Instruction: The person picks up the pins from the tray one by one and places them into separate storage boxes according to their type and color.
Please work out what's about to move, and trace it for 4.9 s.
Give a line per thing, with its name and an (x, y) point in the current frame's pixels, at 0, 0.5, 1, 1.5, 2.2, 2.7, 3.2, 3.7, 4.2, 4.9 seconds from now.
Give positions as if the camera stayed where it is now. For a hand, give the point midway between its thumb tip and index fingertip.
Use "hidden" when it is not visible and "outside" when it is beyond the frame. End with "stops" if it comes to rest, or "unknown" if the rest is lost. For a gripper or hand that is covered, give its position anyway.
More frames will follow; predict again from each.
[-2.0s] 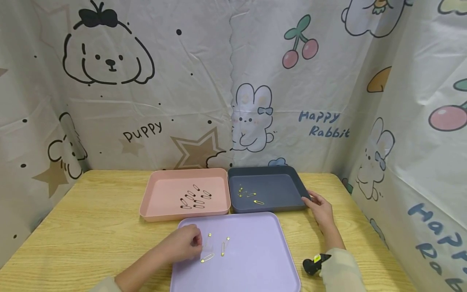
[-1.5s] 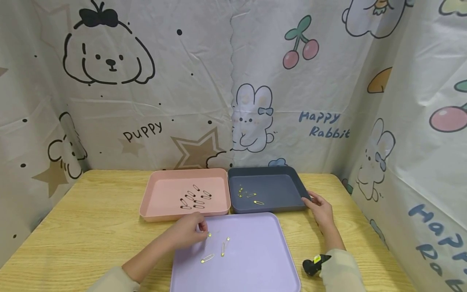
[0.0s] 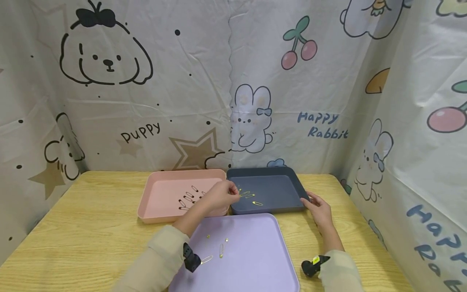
gold safety pin: (245, 195) (251, 186) (252, 182) (254, 181) (254, 185) (254, 188) (254, 191) (255, 192) (250, 196) (250, 196)
left hand: (237, 196) (244, 189) (245, 184) (248, 184) (248, 188) (248, 191) (248, 191) (248, 192) (249, 188) (245, 189)

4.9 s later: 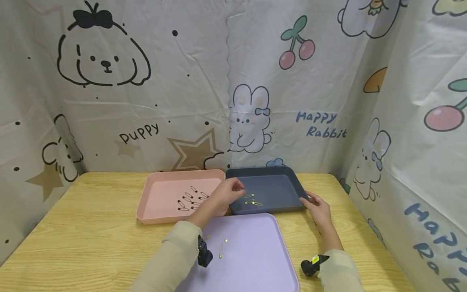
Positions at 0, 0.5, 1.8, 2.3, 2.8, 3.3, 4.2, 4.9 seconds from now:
gold safety pin: (205, 261) (205, 261) (205, 261) (206, 260) (207, 262) (210, 264) (244, 203) (262, 187)
left hand: (244, 190) (232, 196) (205, 232) (203, 258) (203, 261) (204, 258) (235, 202) (255, 188)

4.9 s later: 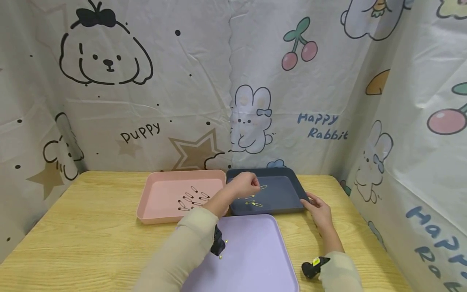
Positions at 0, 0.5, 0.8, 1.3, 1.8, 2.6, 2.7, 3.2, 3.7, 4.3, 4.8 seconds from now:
left hand: (255, 188) (259, 191) (256, 191) (256, 191) (258, 188) (245, 188) (244, 189) (233, 193) (218, 200) (206, 220) (204, 241)

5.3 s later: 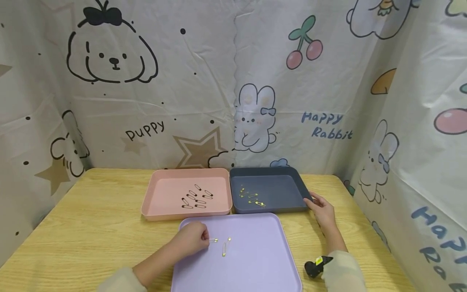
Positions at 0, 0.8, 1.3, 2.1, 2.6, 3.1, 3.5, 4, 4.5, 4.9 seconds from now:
gold safety pin: (213, 240) (230, 209) (244, 192) (262, 182) (266, 185) (265, 188) (266, 189) (263, 194) stops
left hand: (207, 240) (223, 209) (237, 194) (256, 184) (261, 186) (260, 190) (261, 191) (260, 190) (255, 186) (251, 186)

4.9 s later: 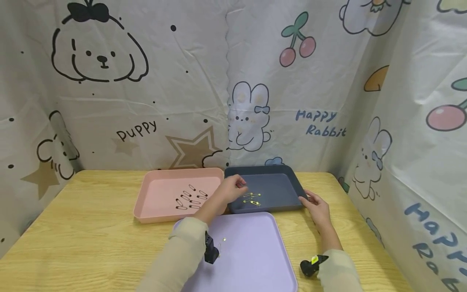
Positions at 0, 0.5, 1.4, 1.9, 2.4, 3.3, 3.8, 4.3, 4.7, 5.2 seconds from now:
gold safety pin: (219, 251) (219, 251) (219, 251) (219, 251) (219, 248) (220, 215) (233, 196) (240, 184) (242, 178) (245, 174)
left hand: (246, 186) (237, 191) (216, 221) (215, 251) (213, 249) (215, 217) (225, 198) (233, 186) (235, 182) (239, 179)

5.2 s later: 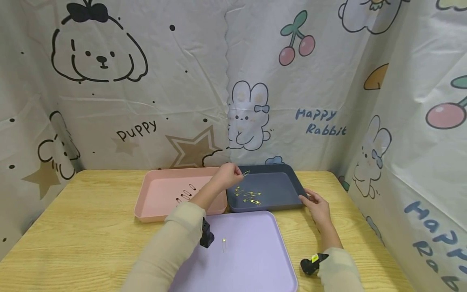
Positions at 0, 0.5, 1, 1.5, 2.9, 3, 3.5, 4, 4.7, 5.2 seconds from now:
gold safety pin: (245, 174) (248, 173) (247, 175) (249, 176) (244, 184) stops
left hand: (238, 178) (242, 177) (241, 177) (244, 178) (239, 180) (239, 181) (233, 187) (223, 200) (219, 240) (221, 242)

